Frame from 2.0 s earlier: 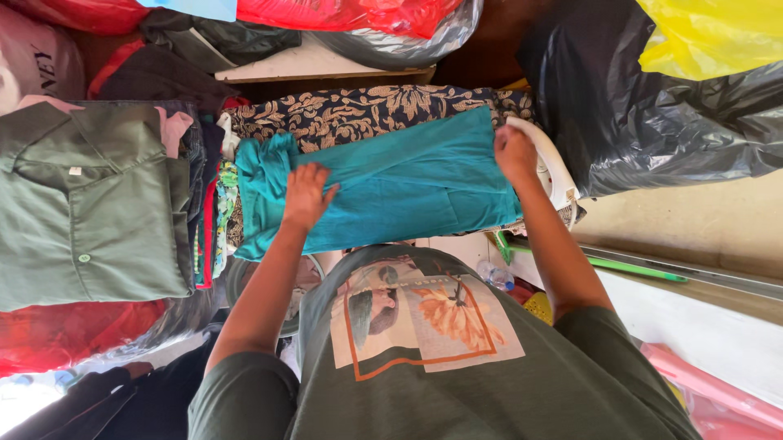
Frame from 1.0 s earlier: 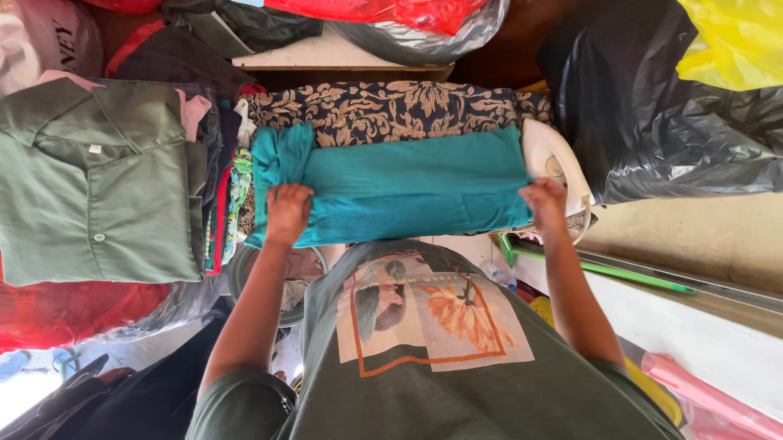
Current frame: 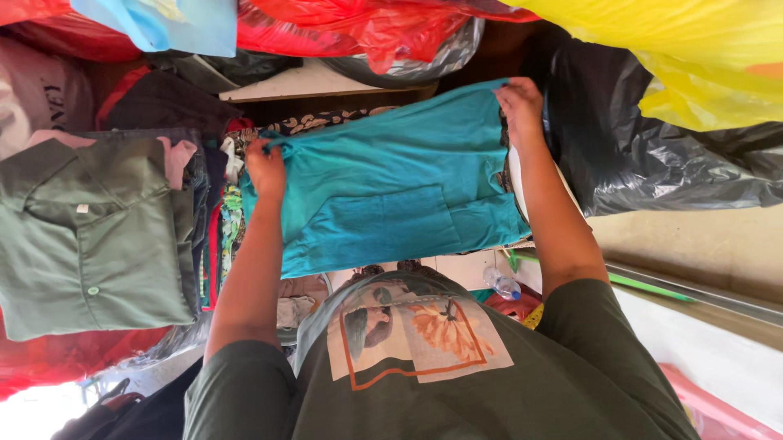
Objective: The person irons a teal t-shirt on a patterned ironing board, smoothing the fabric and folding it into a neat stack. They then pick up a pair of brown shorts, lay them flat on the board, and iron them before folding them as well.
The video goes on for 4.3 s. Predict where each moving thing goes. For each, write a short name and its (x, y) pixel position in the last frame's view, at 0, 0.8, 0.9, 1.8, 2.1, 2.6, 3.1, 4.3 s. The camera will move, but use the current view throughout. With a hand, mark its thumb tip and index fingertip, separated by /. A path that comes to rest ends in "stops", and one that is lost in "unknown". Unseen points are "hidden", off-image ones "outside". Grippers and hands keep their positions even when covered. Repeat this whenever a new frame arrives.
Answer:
teal t-shirt: (385, 183) (391, 191) (398, 195) (405, 193) (397, 196) (390, 198) (394, 197) (372, 207)
left hand: (277, 147)/(270, 141) (439, 215)/(439, 189) (446, 245)/(449, 215) (423, 271)/(434, 245) (453, 223)/(446, 194) (452, 215)/(440, 185) (444, 210)/(430, 181) (301, 208)/(276, 188)
right hand: (503, 93)/(508, 85) (518, 216)/(518, 208) (525, 241)/(522, 229) (535, 246)/(528, 239) (473, 164)/(469, 147) (446, 143)/(454, 112) (425, 160)/(428, 129) (392, 208)/(390, 177)

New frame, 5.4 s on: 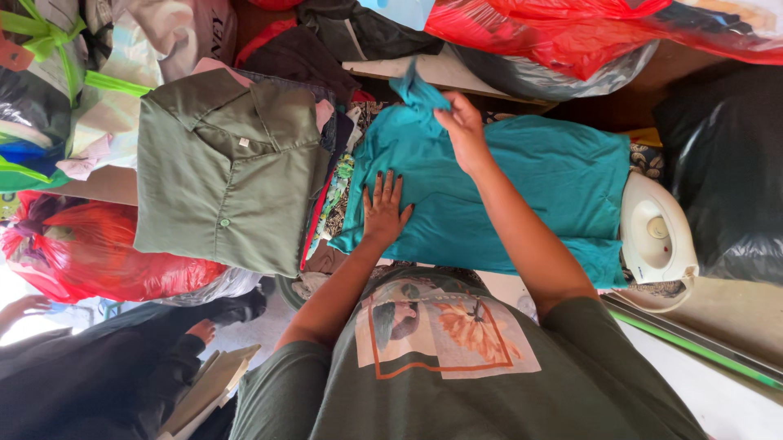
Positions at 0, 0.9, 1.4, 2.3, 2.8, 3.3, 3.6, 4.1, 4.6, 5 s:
teal t-shirt: (483, 196) (498, 199) (520, 199) (519, 187) (516, 187) (510, 190) (518, 194) (507, 208) (505, 237) (513, 234)
left hand: (411, 206)/(399, 177) (371, 125)/(369, 129) (421, 155)/(394, 129) (515, 138)/(516, 120) (525, 124)/(515, 113) (523, 128)/(523, 115) (516, 150)/(523, 141) (502, 182)/(509, 173) (498, 193)/(505, 186) (487, 208)/(496, 203)
right hand: (436, 112)/(434, 104) (420, 241)/(415, 236) (503, 228)/(498, 218) (650, 135)/(660, 133) (668, 115)/(669, 118) (659, 117)/(663, 111) (680, 175)/(683, 169) (618, 204)/(650, 186) (668, 208)/(680, 200) (653, 284)/(665, 276)

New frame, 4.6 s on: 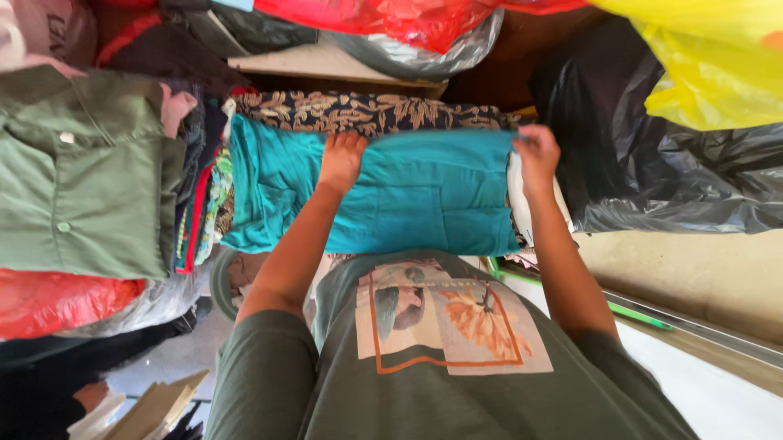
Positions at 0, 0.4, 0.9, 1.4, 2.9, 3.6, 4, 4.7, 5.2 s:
teal t-shirt: (371, 193) (380, 190) (369, 194) (352, 188) (390, 187) (371, 186) (359, 181) (343, 187) (339, 185)
left hand: (356, 150)/(362, 141) (351, 167)/(359, 160) (346, 204)/(352, 191) (265, 122)/(261, 109) (354, 184)/(361, 180) (418, 192)/(406, 163) (430, 223)/(422, 185) (432, 222)/(435, 198) (363, 219)/(363, 203)
right hand: (514, 144)/(521, 135) (513, 220)/(520, 210) (485, 214)/(488, 203) (439, 184)/(447, 160) (491, 221)/(487, 216) (437, 174)/(447, 143) (469, 148)/(473, 138) (455, 144)/(460, 127) (404, 188)/(406, 161)

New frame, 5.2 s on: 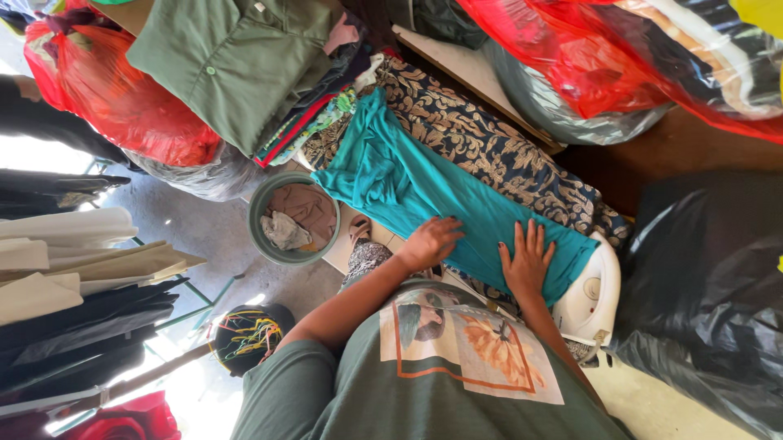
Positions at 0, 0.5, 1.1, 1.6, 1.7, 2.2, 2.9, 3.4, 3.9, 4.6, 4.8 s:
teal t-shirt: (449, 205) (448, 205) (454, 214) (453, 214) (454, 218) (452, 218) (448, 219) (448, 219) (442, 218) (457, 218) (455, 223)
left hand: (452, 248)/(462, 235) (361, 130)/(385, 110) (370, 107)/(375, 107) (367, 110)/(368, 109) (368, 109)/(371, 108) (357, 109)/(358, 110) (359, 111)/(370, 115) (358, 110)/(360, 112) (403, 181)/(421, 157) (443, 220)/(454, 209) (457, 219)/(469, 196)
right hand: (501, 244)/(519, 223) (403, 205)/(403, 195) (359, 226)/(358, 221) (405, 265)/(406, 247) (413, 275)/(417, 248) (489, 290)/(505, 272) (483, 280)/(497, 267) (523, 275)/(525, 267) (488, 263)/(500, 261) (490, 240)/(493, 230) (465, 222)/(483, 203)

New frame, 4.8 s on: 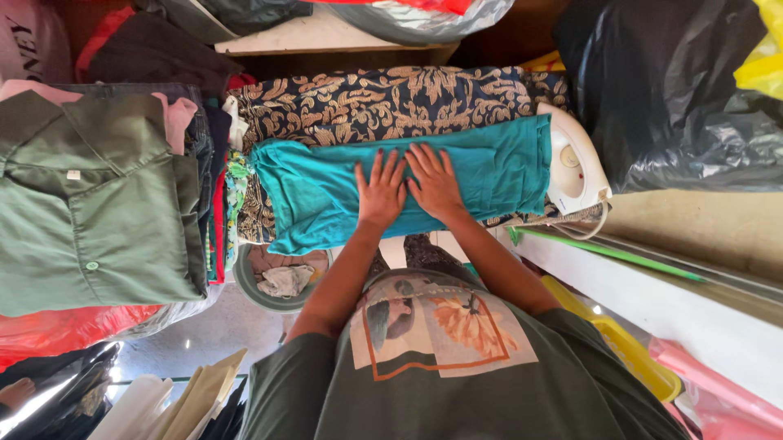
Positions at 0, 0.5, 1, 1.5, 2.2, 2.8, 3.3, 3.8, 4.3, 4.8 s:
teal t-shirt: (404, 186) (385, 181) (370, 189) (373, 185) (385, 188) (390, 186) (394, 180) (381, 189) (368, 187) (361, 188)
white clothes iron: (573, 161) (573, 161) (573, 161) (573, 161) (573, 161) (573, 161) (563, 134) (433, 177) (383, 188) (336, 186)
left hand: (403, 181)/(396, 153) (373, 164)/(349, 137) (236, 168)/(236, 147) (236, 156)/(236, 154) (281, 169)/(276, 146) (327, 158)/(295, 135) (426, 180)/(403, 151) (374, 183)/(343, 167) (318, 193)/(289, 181) (298, 200)/(270, 181)
right hand: (410, 178)/(411, 149) (393, 183)/(399, 150) (297, 172)/(295, 167) (292, 205)/(280, 197) (279, 216)/(269, 181) (488, 173)/(498, 146) (569, 132)/(585, 97) (442, 184)/(421, 160) (370, 198)/(355, 175) (330, 195)/(320, 170)

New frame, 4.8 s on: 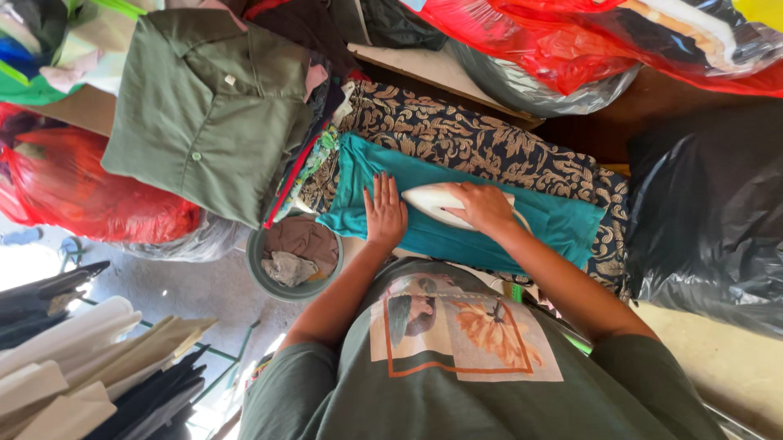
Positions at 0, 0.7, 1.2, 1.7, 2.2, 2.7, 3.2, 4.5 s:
teal t-shirt: (462, 218) (477, 230) (466, 222) (475, 228) (492, 231) (495, 234) (484, 239) (411, 207)
white clothes iron: (454, 205) (462, 229) (517, 243) (578, 290) (589, 276) (614, 269) stops
left hand: (402, 202)/(389, 176) (403, 184)/(398, 156) (401, 181)/(397, 153) (473, 224)/(479, 197) (547, 269)/(561, 239) (563, 270)/(569, 239) (576, 273)/(574, 238) (486, 227)/(484, 202)
right hand: (446, 210)/(448, 186) (454, 226)/(466, 204) (528, 237)/(547, 222) (621, 282)/(643, 289) (646, 286)/(658, 261) (601, 261)/(610, 246) (595, 251)/(598, 239) (494, 232)/(499, 201)

